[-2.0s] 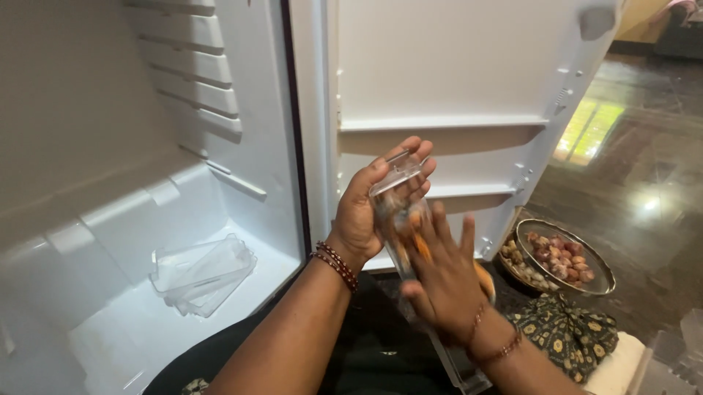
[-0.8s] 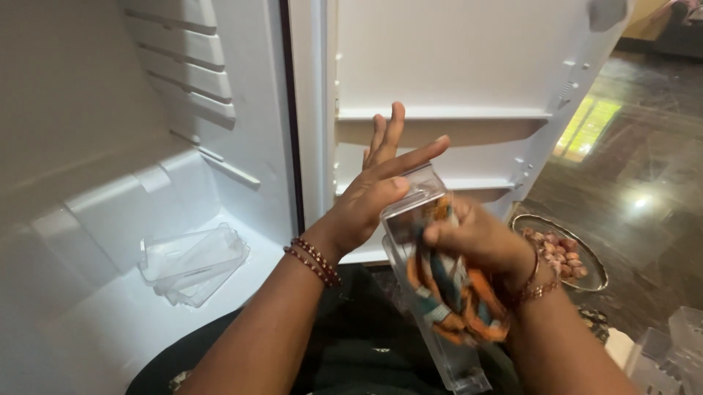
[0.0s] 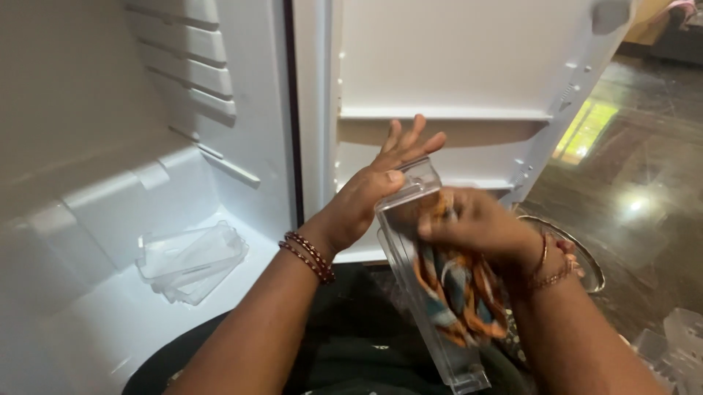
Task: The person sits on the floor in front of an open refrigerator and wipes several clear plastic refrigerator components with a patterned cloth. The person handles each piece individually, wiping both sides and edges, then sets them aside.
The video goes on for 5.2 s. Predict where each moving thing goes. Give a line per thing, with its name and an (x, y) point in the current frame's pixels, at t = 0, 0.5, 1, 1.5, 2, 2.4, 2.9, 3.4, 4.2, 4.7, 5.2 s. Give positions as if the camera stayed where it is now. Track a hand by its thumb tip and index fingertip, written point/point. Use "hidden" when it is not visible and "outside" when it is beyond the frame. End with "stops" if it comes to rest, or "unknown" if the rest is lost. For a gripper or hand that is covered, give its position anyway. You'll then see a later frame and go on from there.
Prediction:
long clear plastic fridge door bin: (434, 274) (384, 282) (425, 278) (405, 277) (397, 274) (403, 263) (419, 276) (407, 260) (408, 264) (421, 277) (435, 293)
orange and teal patterned cloth: (459, 276) (467, 374) (442, 273) (464, 367) (472, 356) (497, 307) (408, 230) (438, 346) (439, 366) (538, 247) (441, 228)
left hand: (401, 171)/(437, 137) (336, 179)/(356, 168) (403, 153)/(421, 158) (376, 160)/(390, 167) (356, 160)/(370, 165) (367, 156)/(379, 153) (395, 144)/(408, 156) (380, 144)/(393, 150) (374, 147)/(385, 153) (389, 154)/(401, 144) (418, 183)/(433, 123)
right hand: (424, 229)/(413, 223) (439, 349)/(434, 348) (406, 230)/(405, 222) (441, 337)/(435, 327) (490, 369)/(496, 333) (537, 290)/(527, 258) (379, 269)/(395, 230) (436, 360)/(441, 331) (444, 385)/(442, 343) (604, 207)/(557, 203) (422, 249)/(423, 216)

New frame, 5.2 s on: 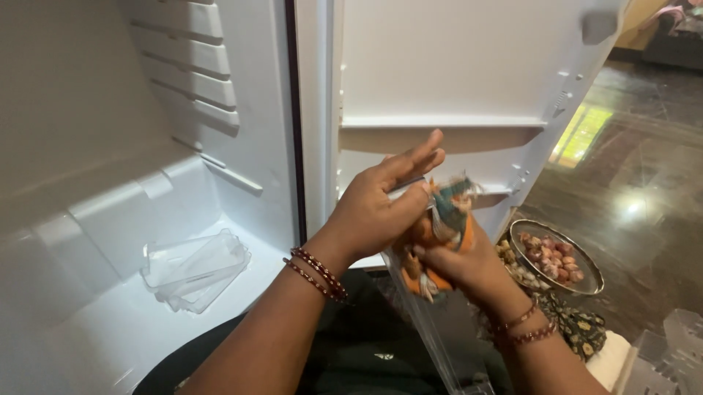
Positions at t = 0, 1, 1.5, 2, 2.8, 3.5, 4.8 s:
long clear plastic fridge door bin: (437, 296) (441, 281) (418, 275) (442, 282) (447, 255) (444, 283) (431, 292)
orange and teal patterned cloth: (442, 233) (449, 199) (478, 354) (449, 195) (513, 308) (428, 254) (464, 324)
left hand: (418, 189)/(432, 131) (424, 169)/(429, 88) (386, 168)/(402, 143) (429, 168)/(445, 119) (401, 150)/(408, 178) (389, 166)/(424, 164) (375, 193)/(375, 169)
right hand: (424, 254)/(424, 221) (417, 219)/(424, 182) (467, 365)/(463, 337) (418, 206)/(428, 175) (492, 322)/(497, 304) (408, 268)/(427, 234) (465, 322)/(467, 289)

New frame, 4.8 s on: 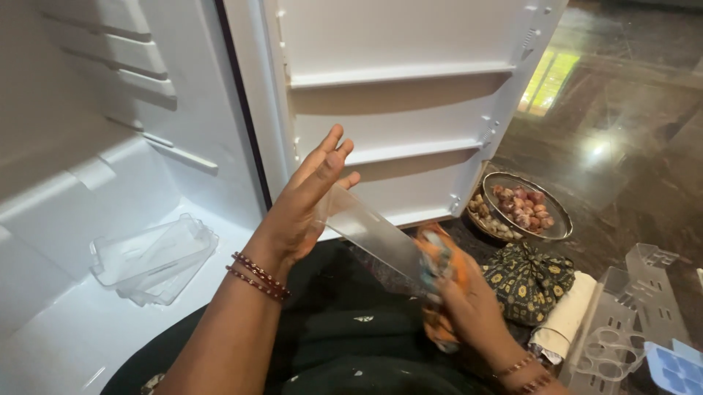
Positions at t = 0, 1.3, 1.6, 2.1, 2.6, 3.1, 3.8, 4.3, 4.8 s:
long clear plastic fridge door bin: (404, 258) (401, 262) (382, 264) (413, 265) (403, 272) (408, 267) (392, 273) (407, 264) (401, 249)
orange and teal patterned cloth: (442, 283) (487, 317) (478, 304) (397, 212) (491, 323) (384, 214) (485, 313) (414, 240) (481, 317)
left hand: (335, 160)/(337, 134) (355, 180)/(352, 132) (320, 201)/(292, 159) (399, 149)/(355, 54) (366, 186)/(347, 107) (398, 187)/(397, 117) (351, 185)/(358, 140) (393, 244)/(422, 108) (354, 127)/(370, 118)
right hand: (443, 281)/(444, 248) (486, 301)/(475, 284) (474, 293)/(481, 293) (378, 197)/(389, 144) (488, 321)/(496, 290) (360, 225)/(373, 174) (479, 305)/(484, 287) (387, 212)/(397, 157) (473, 297)/(470, 281)

